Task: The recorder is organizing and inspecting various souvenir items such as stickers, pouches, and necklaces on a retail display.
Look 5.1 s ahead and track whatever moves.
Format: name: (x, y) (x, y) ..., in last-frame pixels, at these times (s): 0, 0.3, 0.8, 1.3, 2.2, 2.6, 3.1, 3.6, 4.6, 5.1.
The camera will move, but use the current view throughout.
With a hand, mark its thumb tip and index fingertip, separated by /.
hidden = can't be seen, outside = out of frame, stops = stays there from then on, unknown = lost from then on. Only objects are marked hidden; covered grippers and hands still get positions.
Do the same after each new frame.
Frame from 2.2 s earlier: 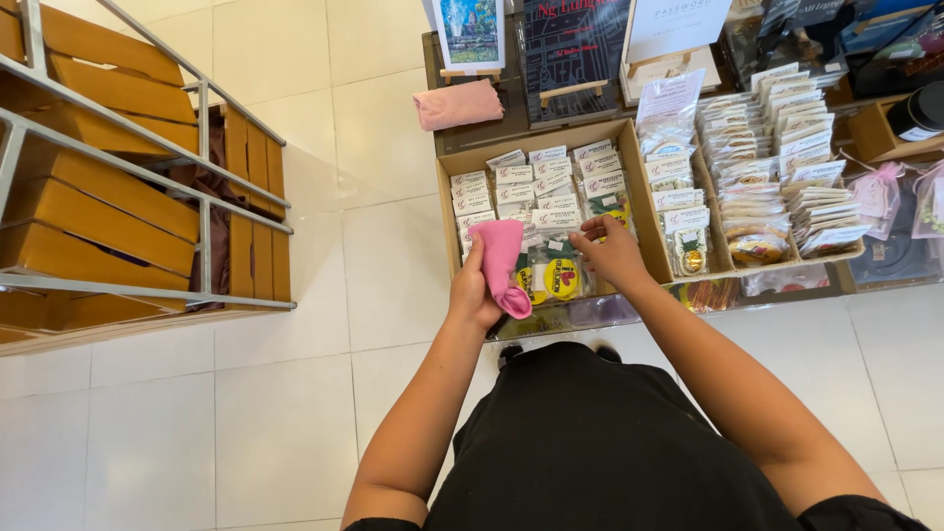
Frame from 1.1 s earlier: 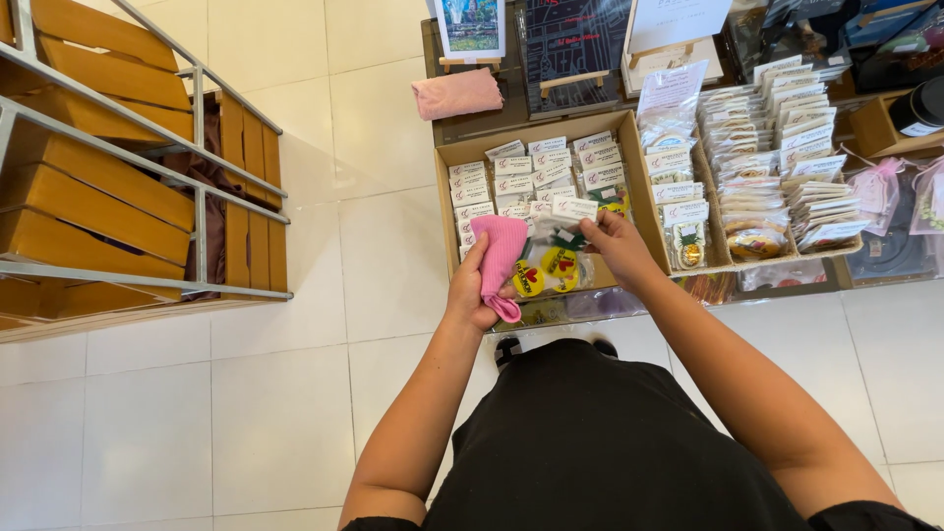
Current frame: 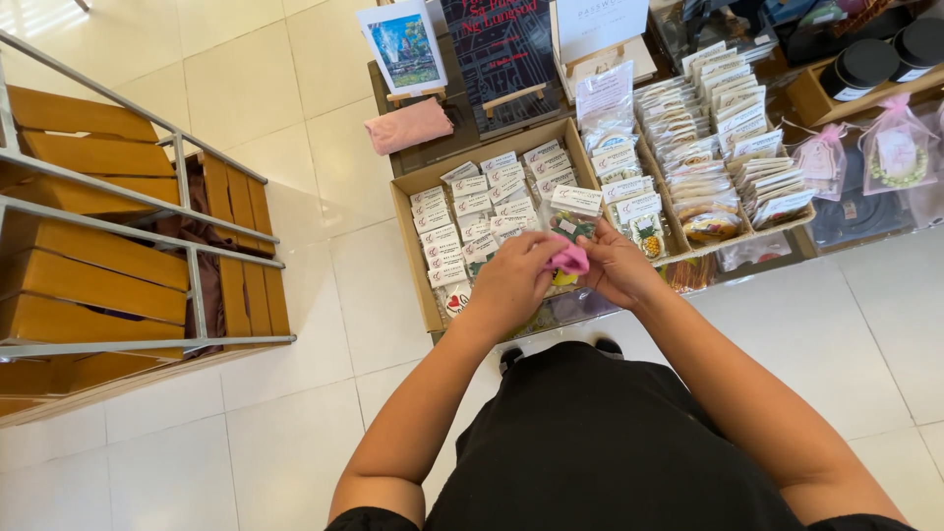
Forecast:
bright pink cloth: (566, 258) (573, 233) (592, 203) (582, 251) (580, 259) (567, 205) (548, 262) (551, 286) (504, 264) (510, 264)
packaged yellow and green souvenir: (571, 226) (576, 245) (578, 250) (586, 214) (583, 230) (582, 250) (603, 233) (586, 231) (572, 238) (569, 234)
left hand: (552, 276)/(567, 250) (557, 260)/(570, 223) (570, 228)/(588, 197) (566, 271)/(587, 255) (561, 276)/(579, 246) (551, 234)/(565, 198) (538, 267)/(551, 240) (547, 272)/(546, 251) (493, 256)/(491, 238) (499, 255)/(498, 235)
right hand: (581, 237)/(571, 218) (592, 235)/(575, 213) (597, 235)/(582, 214) (606, 222)/(597, 207) (625, 201)/(558, 215) (614, 205)/(563, 210) (628, 205)/(584, 202) (609, 209)/(612, 182) (579, 218)/(563, 207) (583, 232)/(569, 218)

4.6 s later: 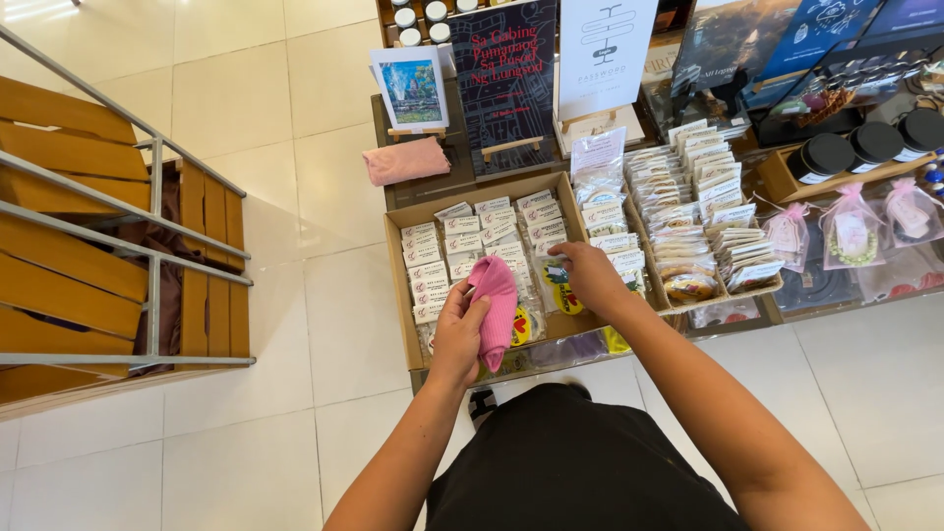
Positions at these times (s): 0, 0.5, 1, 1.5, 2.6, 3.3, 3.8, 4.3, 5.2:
bright pink cloth: (494, 305) (500, 305) (482, 298) (465, 303) (481, 250) (630, 247) (656, 266) (553, 292) (528, 288)
packaged yellow and green souvenir: (521, 316) (521, 316) (521, 316) (504, 305) (505, 294) (625, 295) (662, 254) (621, 264) (572, 298)
left hand: (484, 297)/(483, 278) (491, 296)/(489, 276) (473, 290)/(471, 273) (453, 293)/(453, 275) (472, 269)/(472, 236) (607, 272)/(630, 245) (631, 290)/(650, 263) (547, 284)/(547, 261) (523, 278)/(533, 261)
right hand: (567, 264)/(552, 252) (571, 278)/(557, 264) (537, 305)/(532, 294) (502, 316)/(513, 306) (541, 275)/(512, 270) (626, 270)/(595, 268) (658, 249)/(615, 250) (611, 258)/(605, 248) (588, 283)/(578, 278)

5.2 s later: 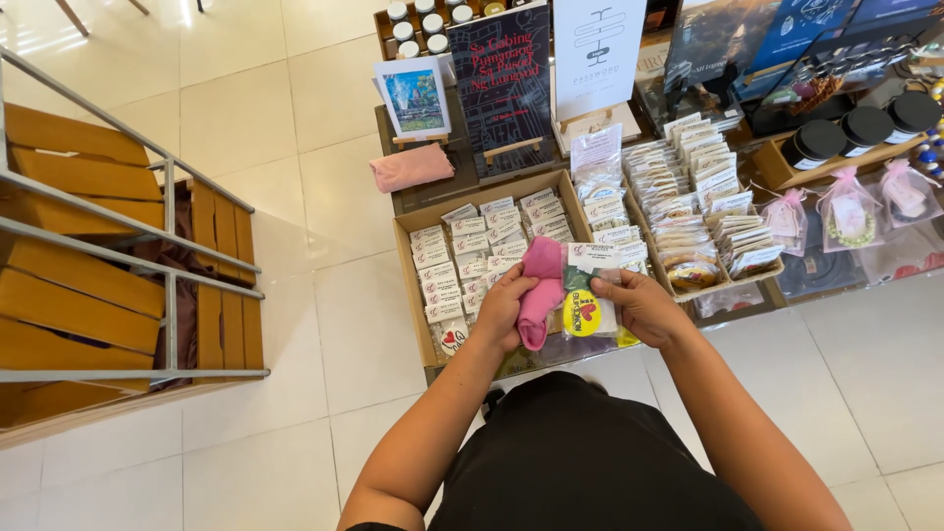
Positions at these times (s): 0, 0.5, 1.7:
bright pink cloth: (540, 288) (549, 287) (496, 282)
packaged yellow and green souvenir: (586, 294) (619, 257) (584, 279)
left hand: (535, 278)/(544, 261) (545, 288)/(554, 269) (489, 284)/(484, 265)
right hand: (599, 280)/(588, 276) (632, 253)/(625, 241) (590, 275)/(600, 257)

